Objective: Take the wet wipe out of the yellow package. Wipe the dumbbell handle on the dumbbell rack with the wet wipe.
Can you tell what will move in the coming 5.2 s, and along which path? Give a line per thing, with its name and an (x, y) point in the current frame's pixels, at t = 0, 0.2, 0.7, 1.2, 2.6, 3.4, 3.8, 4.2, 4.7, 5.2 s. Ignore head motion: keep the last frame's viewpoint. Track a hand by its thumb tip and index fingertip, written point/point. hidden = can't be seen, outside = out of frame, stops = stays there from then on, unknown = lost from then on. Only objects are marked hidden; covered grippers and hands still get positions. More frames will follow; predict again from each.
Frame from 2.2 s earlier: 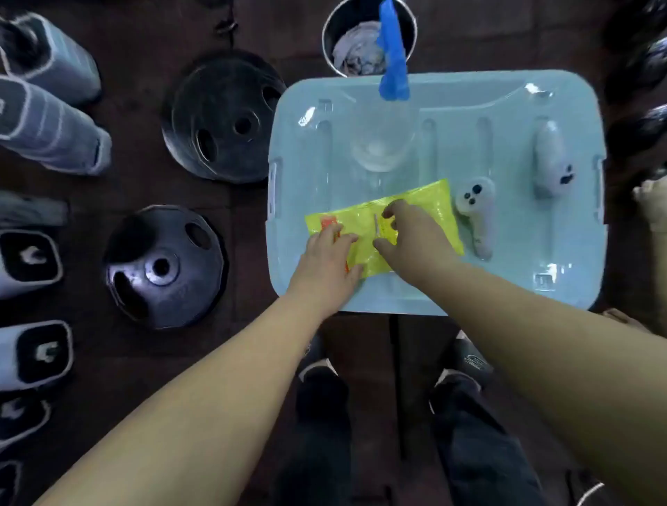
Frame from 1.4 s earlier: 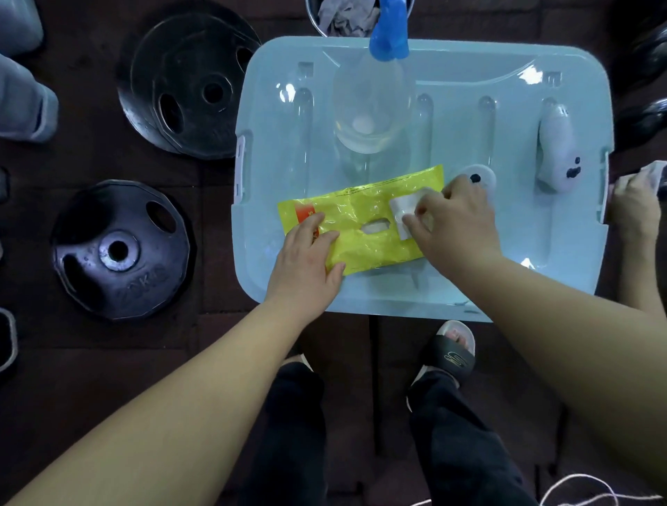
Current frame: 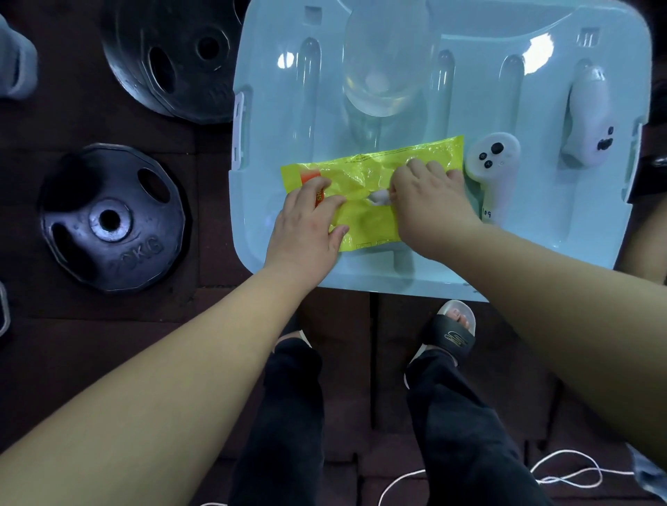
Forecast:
yellow wet wipe package: (373, 195) (373, 194) (374, 196) (401, 235) hidden hidden hidden hidden hidden hidden
white wet wipe: (379, 196) (382, 195) (399, 191) (429, 189) hidden hidden outside outside outside outside
left hand: (341, 229)/(336, 201) (341, 228)/(337, 201) (342, 232)/(340, 199) (269, 253)/(260, 180) unknown
right hand: (409, 195)/(404, 190) (396, 189)/(402, 188) (408, 183)/(407, 172) (460, 174)/(490, 177) unknown

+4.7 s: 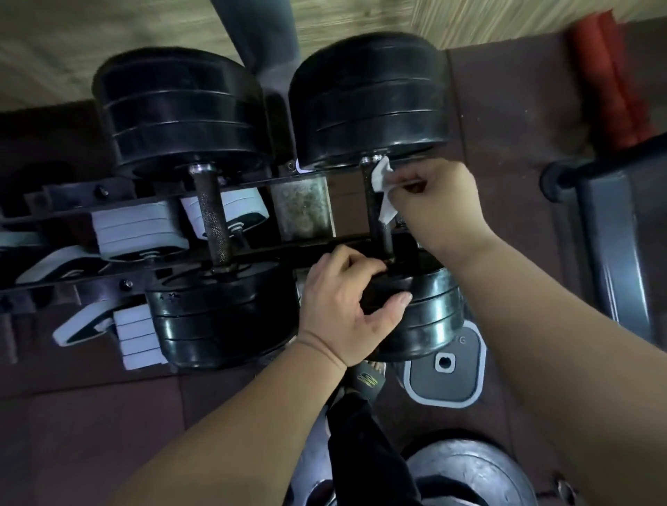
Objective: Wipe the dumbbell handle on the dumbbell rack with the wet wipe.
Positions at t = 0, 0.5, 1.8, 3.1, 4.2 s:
white wet wipe: (385, 189) (390, 213) (390, 193) (388, 228) (359, 209)
left hand: (401, 288)/(379, 268) (398, 285)/(377, 267) (397, 287)/(378, 269) (396, 285)/(378, 269) (353, 211)/(344, 200)
right hand: (397, 183)/(386, 183) (384, 205)/(389, 199) (393, 191)/(391, 182) (389, 228)/(391, 220) (392, 270)/(400, 252)

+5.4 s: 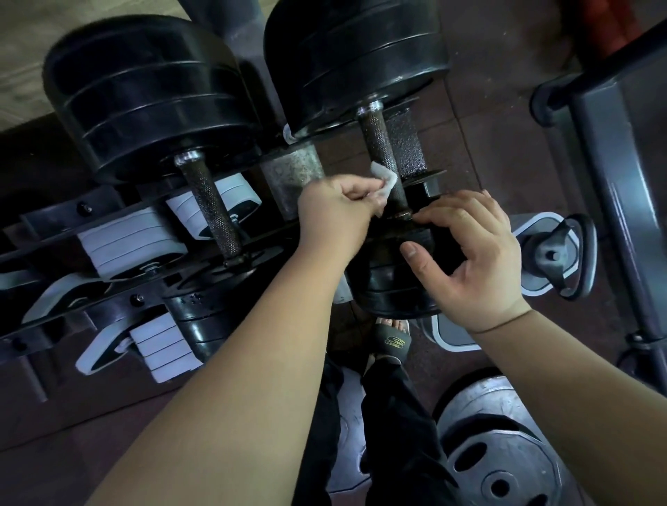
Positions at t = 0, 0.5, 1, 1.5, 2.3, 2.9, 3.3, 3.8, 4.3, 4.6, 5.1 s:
white wet wipe: (384, 180) (389, 185) (379, 189) (373, 170) (136, 226) (177, 202) (189, 191) (206, 232) (198, 230) (186, 212) (177, 195)
left hand: (379, 192)/(382, 181) (387, 200)/(390, 194) (378, 196)/(381, 191) (375, 180)/(376, 169) (130, 237)/(143, 220) (165, 192)/(154, 196) (197, 202)/(185, 183) (207, 227)/(198, 220) (206, 223)/(195, 221) (198, 205)/(190, 215) (185, 194)/(174, 192)
right hand: (409, 237)/(420, 222) (409, 237)/(421, 222) (410, 239)/(420, 222) (410, 239)/(419, 221) (207, 305)/(223, 277) (214, 290)/(229, 270) (211, 287)/(230, 269) (216, 285)/(234, 270) stops

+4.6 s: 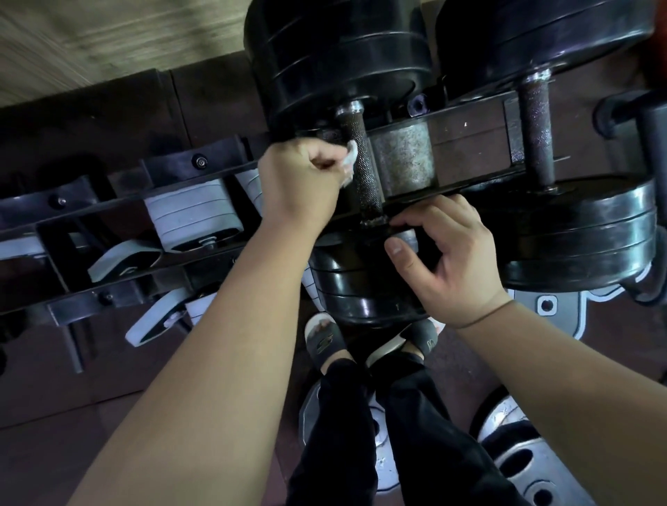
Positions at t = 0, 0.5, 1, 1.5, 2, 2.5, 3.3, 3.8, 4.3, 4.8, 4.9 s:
white wet wipe: (349, 162) (345, 143) (363, 186) (401, 157) (392, 139) (377, 168) (376, 152) (381, 170) (383, 170) outside hidden
left hand: (359, 157)/(359, 164) (345, 145)/(352, 137) (354, 196)/(355, 177) (367, 215)/(363, 222) (384, 231)/(367, 235) (382, 234)/(363, 238) (383, 227)/(360, 238) (382, 227)/(360, 238) (385, 236)/(363, 238) outside outside
right hand: (393, 235)/(398, 224) (394, 235)/(396, 223) (394, 223)/(397, 203) (397, 154)/(402, 145) (394, 139)/(386, 129) (374, 167)/(381, 173) (379, 152)/(377, 156) (381, 178)/(376, 177) (391, 175)/(389, 181) outside unknown

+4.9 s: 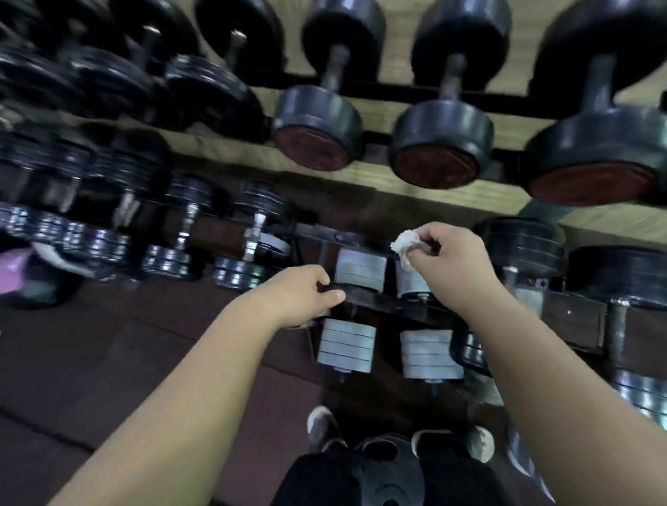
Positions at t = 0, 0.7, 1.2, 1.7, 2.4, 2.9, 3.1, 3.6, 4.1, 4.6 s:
white wet wipe: (407, 245) (230, 240) (251, 227) (263, 233) (254, 241) (256, 243) (264, 222) (266, 222) (265, 221) (244, 230)
left hand: (345, 290)/(330, 281) (190, 274)/(184, 277) (234, 263)/(235, 258) (244, 272)/(242, 262) (243, 271)/(241, 260) (243, 271)/(240, 258) (243, 271)/(240, 258) (242, 272)/(241, 258) (242, 270)/(242, 259) (238, 266)/(241, 260)
right hand: (414, 247)/(408, 257) (235, 237)/(236, 245) (252, 227)/(253, 230) (265, 233)/(266, 233) (256, 241)/(256, 238) (258, 238)/(255, 241) (262, 224)/(261, 227) (269, 224)/(267, 224) (265, 225)/(264, 223) (244, 234)/(242, 234)

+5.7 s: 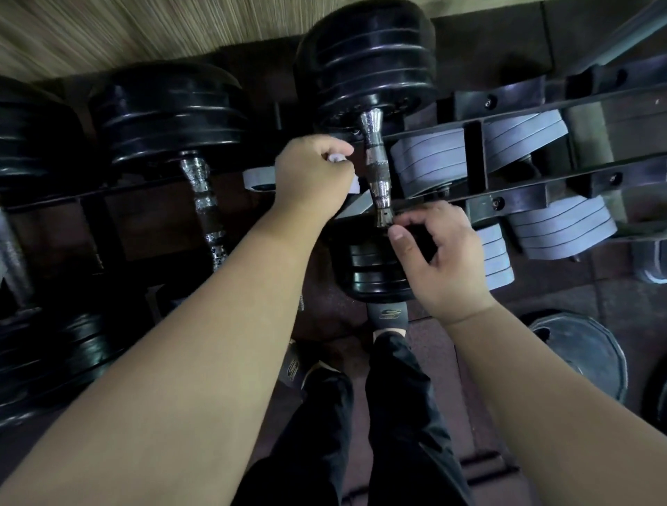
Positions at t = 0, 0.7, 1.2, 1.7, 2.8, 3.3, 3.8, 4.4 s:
white wet wipe: (344, 170) (355, 147) (369, 156) (374, 155) (311, 215) (147, 236) (180, 209) (185, 187)
left hand: (338, 161)/(351, 146) (352, 155)/(347, 142) (366, 168)/(364, 155) (371, 154)/(369, 141) (297, 214)/(294, 204) (142, 235)/(147, 236) (176, 194)/(174, 187) (193, 188)/(185, 179)
right hand: (396, 226)/(399, 224) (394, 232)/(401, 230) (400, 230)/(403, 230) (400, 229)/(405, 230) (388, 234)/(391, 227) (242, 276)/(264, 249) (193, 298)/(222, 277) (203, 296)/(222, 279)

